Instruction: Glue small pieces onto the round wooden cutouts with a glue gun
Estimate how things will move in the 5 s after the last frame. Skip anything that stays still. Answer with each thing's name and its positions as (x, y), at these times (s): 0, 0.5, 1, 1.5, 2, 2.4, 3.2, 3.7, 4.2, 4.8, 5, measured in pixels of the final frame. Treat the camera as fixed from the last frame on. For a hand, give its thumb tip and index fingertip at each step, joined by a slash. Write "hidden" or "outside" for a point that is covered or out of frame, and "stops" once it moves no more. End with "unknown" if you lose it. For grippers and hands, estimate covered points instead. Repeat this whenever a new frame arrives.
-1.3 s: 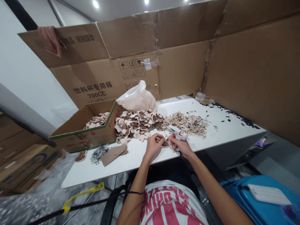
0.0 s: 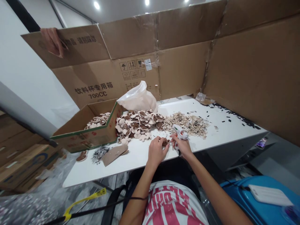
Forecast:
white glue gun: (180, 133) (180, 133) (180, 133) (180, 133) (180, 133) (180, 133) (180, 133) (180, 134) (180, 133) (174, 137) (173, 137)
round brown wooden cutout: (165, 143) (165, 143) (165, 144) (165, 143) (166, 143) (165, 143) (166, 143) (165, 142) (161, 139) (153, 135) (154, 135)
left hand: (168, 145)/(167, 142) (168, 146)/(167, 143) (168, 145)/(167, 143) (168, 146)/(168, 141) (168, 146)/(169, 142) (168, 146)/(168, 142) (169, 146)/(168, 143) (168, 146)/(167, 138) (163, 141)/(161, 138) (154, 135)/(152, 135) (155, 136)/(152, 135)
right hand: (171, 135)/(172, 138) (171, 135)/(172, 137) (172, 135)/(172, 137) (171, 135)/(172, 137) (171, 135)/(172, 138) (171, 135)/(172, 137) (171, 135)/(172, 137) (171, 135)/(172, 138) (172, 134)/(170, 137) (168, 141)/(168, 148) (167, 142)/(169, 150)

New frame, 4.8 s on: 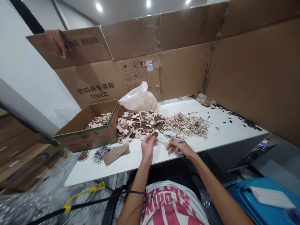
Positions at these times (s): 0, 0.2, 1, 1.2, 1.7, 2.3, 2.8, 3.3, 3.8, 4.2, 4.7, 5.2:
white glue gun: (175, 137) (174, 137) (173, 139) (173, 138) (174, 139) (173, 138) (178, 135) (180, 134) (190, 132) (190, 132) (188, 131) (187, 131)
round brown wooden cutout: (154, 135) (155, 135) (155, 135) (155, 136) (155, 135) (155, 136) (157, 137) (169, 142) (177, 132) (177, 132) (176, 132) (174, 133)
left hand: (155, 136)/(153, 135) (156, 136)/(153, 135) (156, 136)/(153, 135) (156, 136)/(153, 135) (156, 136)/(152, 135) (156, 136)/(152, 135) (157, 136)/(156, 135) (167, 142)/(167, 140) (169, 143)/(171, 138) (171, 144)/(172, 143) (170, 144)/(170, 144) (165, 139)/(165, 139)
right hand: (169, 141)/(169, 148) (168, 142)/(170, 151) (169, 144)/(169, 152) (169, 144)/(169, 151) (170, 144)/(170, 151) (169, 145)/(170, 152) (174, 138)/(170, 140) (171, 139)/(173, 140) (180, 131)/(182, 134) (180, 131)/(182, 134) (179, 131)/(181, 134) (178, 131)/(179, 135)

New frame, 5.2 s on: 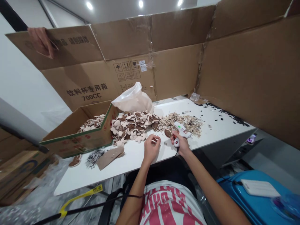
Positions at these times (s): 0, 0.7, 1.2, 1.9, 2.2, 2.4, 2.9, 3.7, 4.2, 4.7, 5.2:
left hand: (160, 140)/(160, 140) (161, 140)/(161, 137) (161, 141)/(164, 140) (161, 144)/(165, 143) (161, 140)/(163, 140) (160, 139)/(162, 140) (161, 141)/(162, 140) (160, 143)/(164, 140) (159, 146)/(166, 144) (163, 147)/(168, 146) (160, 145)/(166, 138)

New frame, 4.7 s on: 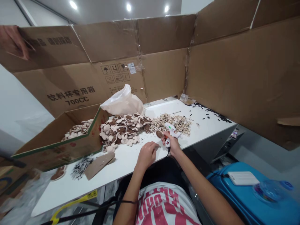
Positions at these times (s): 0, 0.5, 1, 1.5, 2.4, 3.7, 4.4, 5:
white glue gun: (171, 131) (171, 131) (172, 131) (169, 132) (167, 134) (166, 135) stops
round brown wooden cutout: (160, 134) (160, 134) (159, 135) (157, 137) (155, 140) (154, 142) stops
small pale wooden piece: hidden (155, 140) (149, 140) (151, 141) (154, 143) hidden hidden hidden
left hand: (155, 150)/(160, 148) (152, 148)/(158, 141) (149, 141)/(147, 140) (151, 142)/(151, 141) (154, 145)/(155, 143) (154, 145)/(153, 145) (156, 145)/(156, 149) (155, 145)/(156, 148)
right hand: (163, 132)/(164, 136) (163, 131)/(164, 135) (163, 132)/(164, 136) (161, 133)/(163, 137) (158, 136)/(159, 138) (157, 138)/(158, 141) stops

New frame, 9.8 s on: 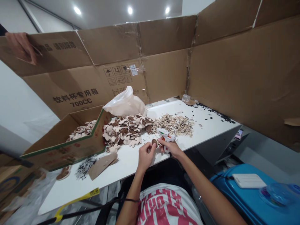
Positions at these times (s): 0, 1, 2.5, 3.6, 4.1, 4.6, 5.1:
white glue gun: (167, 136) (167, 135) (171, 134) (173, 133) (170, 134) (167, 136) (163, 140)
round brown wooden cutout: hidden hidden hidden (145, 128) (139, 137) (142, 141) (143, 139)
left hand: (156, 144)/(155, 151) (157, 145)/(154, 142) unknown
right hand: (158, 140)/(160, 143) (159, 140)/(160, 143) (163, 135)/(162, 138) (166, 132)/(166, 135) (163, 135)/(163, 139) (161, 139)/(161, 143) (158, 145)/(159, 152)

